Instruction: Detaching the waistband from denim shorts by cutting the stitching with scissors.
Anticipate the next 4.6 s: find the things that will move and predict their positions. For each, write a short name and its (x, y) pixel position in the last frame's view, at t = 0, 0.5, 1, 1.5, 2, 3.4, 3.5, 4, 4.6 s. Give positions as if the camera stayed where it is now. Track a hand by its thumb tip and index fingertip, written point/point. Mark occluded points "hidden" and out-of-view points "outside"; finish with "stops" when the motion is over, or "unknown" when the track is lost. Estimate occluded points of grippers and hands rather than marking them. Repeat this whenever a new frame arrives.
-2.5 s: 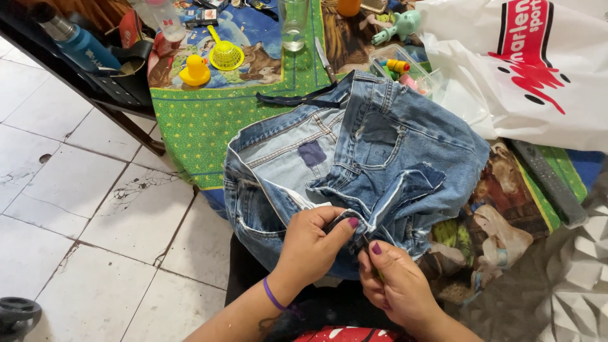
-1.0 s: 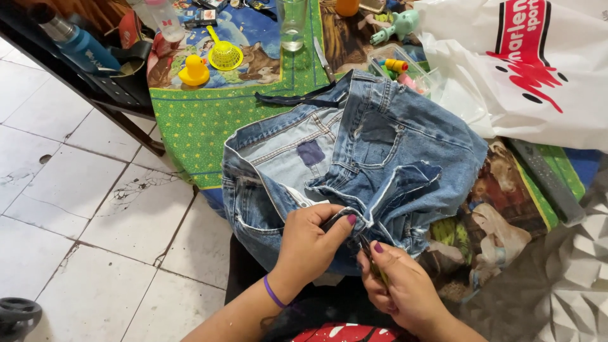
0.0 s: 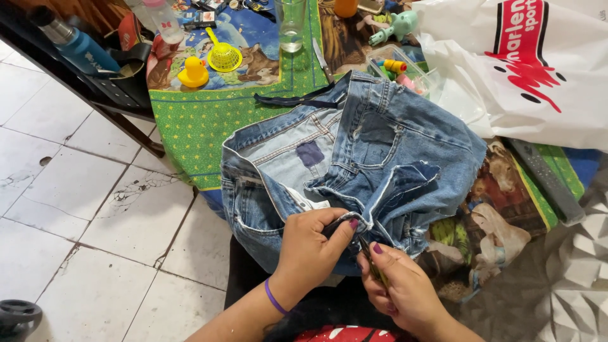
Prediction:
small yellow-handled snip scissors: (372, 261) (378, 264) (394, 252) (384, 241) (379, 240) (377, 267) (377, 268) (373, 286) (375, 286)
left hand: (353, 220)/(354, 228) (352, 222)/(352, 230) (351, 221)/(354, 230) (348, 215)/(339, 238) (344, 211)/(326, 237) (343, 251)/(350, 252) (349, 260)/(355, 254) (356, 255)/(354, 268) (362, 253)/(359, 277)
right hand: (374, 241)/(364, 271) (379, 245)/(370, 272) (363, 245)/(374, 228) (368, 242)/(368, 238) (367, 240)/(367, 235) (373, 252)/(373, 253) (368, 260)/(370, 259) (368, 272)/(358, 292) (368, 270)/(361, 291)

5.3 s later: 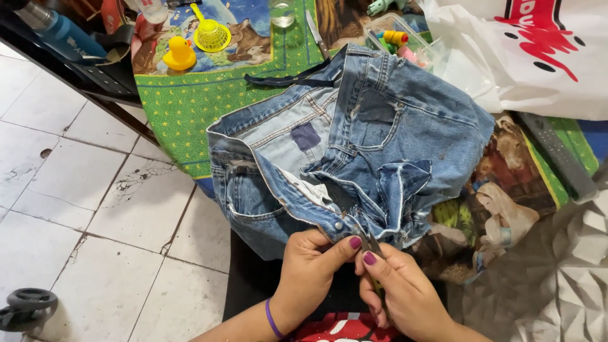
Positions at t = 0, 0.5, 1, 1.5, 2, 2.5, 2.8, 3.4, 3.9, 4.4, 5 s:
small yellow-handled snip scissors: (373, 268) (374, 265) (378, 257) (372, 258) stops
left hand: (359, 239)/(357, 258) (358, 238)/(358, 254) (362, 239)/(367, 246) (361, 237)/(360, 255) (361, 238)/(360, 257) (362, 237)/(363, 260) (361, 238)/(366, 248) (358, 233)/(361, 256) (360, 232)/(361, 258) stops
right hand: (368, 252)/(360, 273) (367, 248)/(361, 270) (374, 243)/(366, 264) (370, 246)/(363, 270) (370, 244)/(361, 267) (383, 238)/(363, 265) (384, 238)/(372, 267) (377, 237)/(359, 265) stops

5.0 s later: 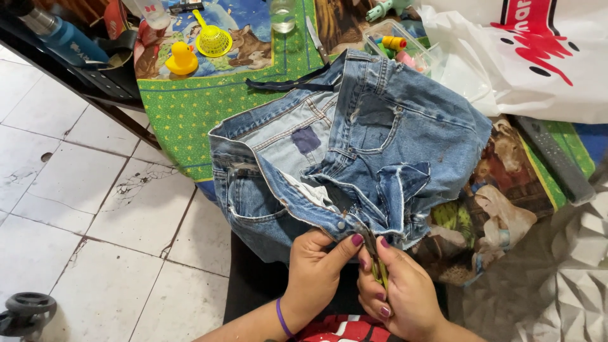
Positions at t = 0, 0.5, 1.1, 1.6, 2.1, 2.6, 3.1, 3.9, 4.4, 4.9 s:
left hand: (362, 235)/(364, 262) (364, 240)/(368, 258) (361, 235)/(366, 260) (358, 235)/(363, 245) (359, 234)/(364, 241) (359, 235)/(365, 236) (362, 234)/(363, 266) (361, 232)/(363, 259) (360, 231)/(363, 255) (362, 232)/(365, 254)

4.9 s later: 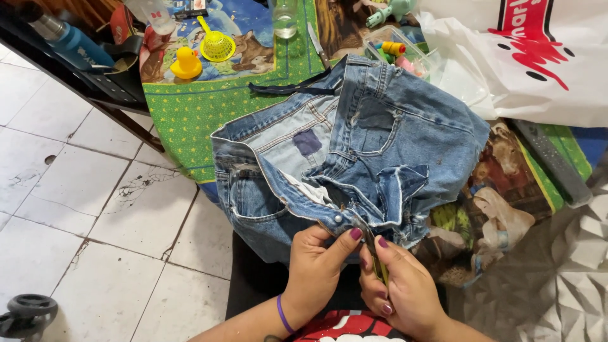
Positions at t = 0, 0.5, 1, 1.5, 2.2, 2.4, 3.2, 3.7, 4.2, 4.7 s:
small yellow-handled snip scissors: (373, 254) (375, 256) (372, 254) (382, 249) (386, 258) (390, 258) (395, 249) (397, 247) (388, 261) (385, 265)
left hand: (362, 231)/(365, 252) (363, 233)/(366, 253) (359, 234)/(364, 240) (338, 232)/(349, 243) (334, 230)/(345, 243) (340, 230)/(349, 240) (347, 238)/(347, 249) (348, 236)/(343, 243) (354, 247)/(342, 251) (348, 249)/(339, 264)
right hand: (378, 236)/(365, 265) (378, 237)/(365, 264) (374, 235)/(367, 265) (369, 241)/(364, 228) (371, 238)/(376, 237) (372, 241)/(377, 236) (372, 242)/(373, 240) (378, 233)/(377, 235) (365, 248)/(376, 255) (367, 256)/(378, 256)

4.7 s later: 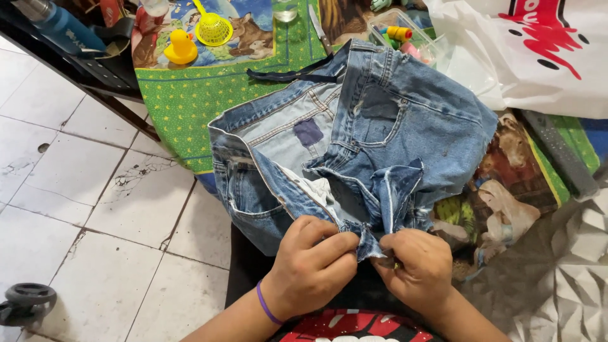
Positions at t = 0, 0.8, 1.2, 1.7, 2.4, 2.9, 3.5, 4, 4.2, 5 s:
small yellow-handled snip scissors: (390, 262) (379, 275) (378, 266) (378, 273) (376, 270) (402, 232) (398, 236) (402, 231) (399, 233) (404, 232)
left hand: (355, 247)/(345, 263) (345, 249)/(350, 252) (353, 244)/(347, 254) (351, 245)/(349, 251) (341, 234)/(342, 238) (343, 230)/(353, 218) (340, 214)/(343, 228) (360, 238)/(352, 224) (357, 237)/(357, 229) (350, 233)/(350, 235)
right hand: (372, 253)/(383, 253) (372, 254)/(363, 240) (378, 253)/(374, 242) (370, 256)/(384, 254) (370, 252)/(377, 249) (376, 235)/(392, 246) (375, 241)/(396, 246) (376, 236)/(399, 244) (374, 239)/(398, 248) (383, 241)/(401, 245)

